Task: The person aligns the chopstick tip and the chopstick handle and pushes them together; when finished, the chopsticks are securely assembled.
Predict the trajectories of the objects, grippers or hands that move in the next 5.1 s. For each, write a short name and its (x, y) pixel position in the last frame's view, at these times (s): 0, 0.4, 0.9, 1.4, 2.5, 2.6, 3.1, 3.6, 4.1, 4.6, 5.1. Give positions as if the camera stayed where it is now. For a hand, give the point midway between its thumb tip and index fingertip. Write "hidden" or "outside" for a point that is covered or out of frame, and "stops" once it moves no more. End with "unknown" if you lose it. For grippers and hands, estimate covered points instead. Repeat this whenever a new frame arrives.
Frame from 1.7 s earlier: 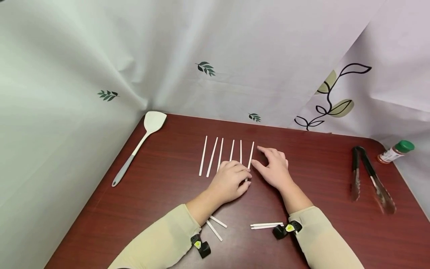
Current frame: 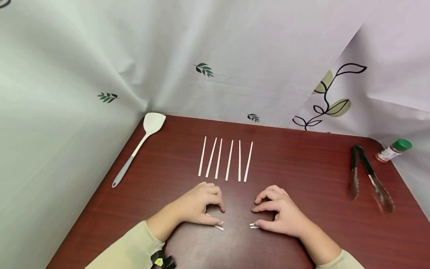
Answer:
white chopstick handle: (211, 217) (212, 213) (212, 210) (217, 204) (233, 211) (234, 212) (233, 217) (232, 217) (234, 216) (235, 215) (244, 202)
white chopstick tip: (253, 223) (253, 223) (264, 223) (264, 212) (260, 218) (260, 218) (256, 219) (255, 219) (255, 216) (255, 212) (264, 191)
left hand: (220, 221) (219, 218) (218, 218) (223, 210) (235, 215) (236, 217) (239, 221) (238, 223) (238, 223) (240, 220) (237, 212)
right hand: (252, 220) (250, 227) (252, 229) (254, 217) (246, 218) (245, 219) (245, 222) (245, 223) (244, 223) (245, 220) (258, 198)

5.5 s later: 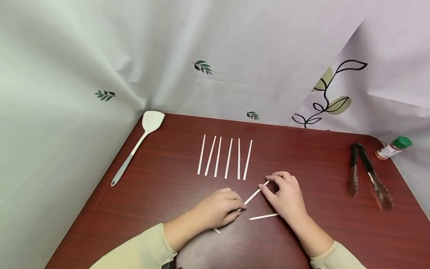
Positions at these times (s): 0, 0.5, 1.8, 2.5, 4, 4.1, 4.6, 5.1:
white chopstick handle: (247, 202) (253, 194) (262, 179) (263, 178) (263, 177) (263, 177) (263, 173) (263, 173)
white chopstick tip: (261, 188) (262, 173) (259, 153) stops
left hand: (242, 213) (250, 206) (263, 185) (263, 183) (264, 181) (263, 181) (254, 168) (219, 181)
right hand: (262, 184) (259, 173) (257, 161) (258, 159) (260, 158) (261, 158) (265, 161) (269, 172)

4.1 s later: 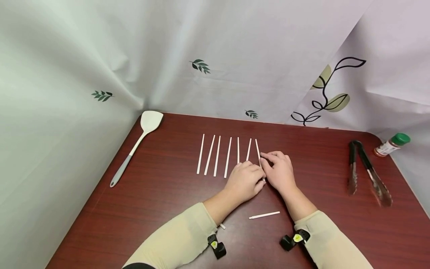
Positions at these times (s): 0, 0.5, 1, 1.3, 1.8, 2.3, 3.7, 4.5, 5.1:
white chopstick handle: (222, 226) (222, 226) (222, 226) (222, 226) (213, 220) (214, 215) (235, 214) (235, 219) (240, 219)
white chopstick tip: (265, 215) (265, 215) (265, 215) (265, 215) (265, 215) (264, 207) (258, 214) (257, 216) (255, 216)
left hand: (263, 180) (253, 167) (218, 181) (219, 196) (216, 216) (214, 217) (232, 217) (236, 222) (237, 222)
right hand: (260, 157) (264, 160) (269, 171) (269, 181) (252, 219) (253, 213) (246, 219) stops

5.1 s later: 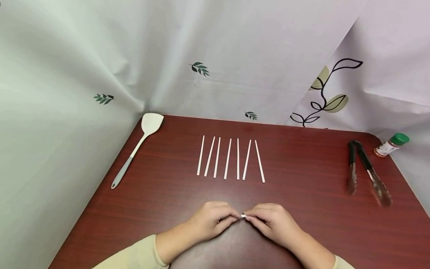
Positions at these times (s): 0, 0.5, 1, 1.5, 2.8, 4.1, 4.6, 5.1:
white chopstick handle: (235, 217) (235, 214) (239, 221) (245, 222) (269, 196) (270, 172) stops
white chopstick tip: (255, 217) (254, 214) (258, 206) (261, 203) (276, 172) (274, 153) stops
left hand: (237, 222) (236, 220) (239, 227) (242, 233) (268, 205) (271, 180) stops
right hand: (243, 220) (244, 217) (254, 209) (258, 208) (272, 181) (272, 157) stops

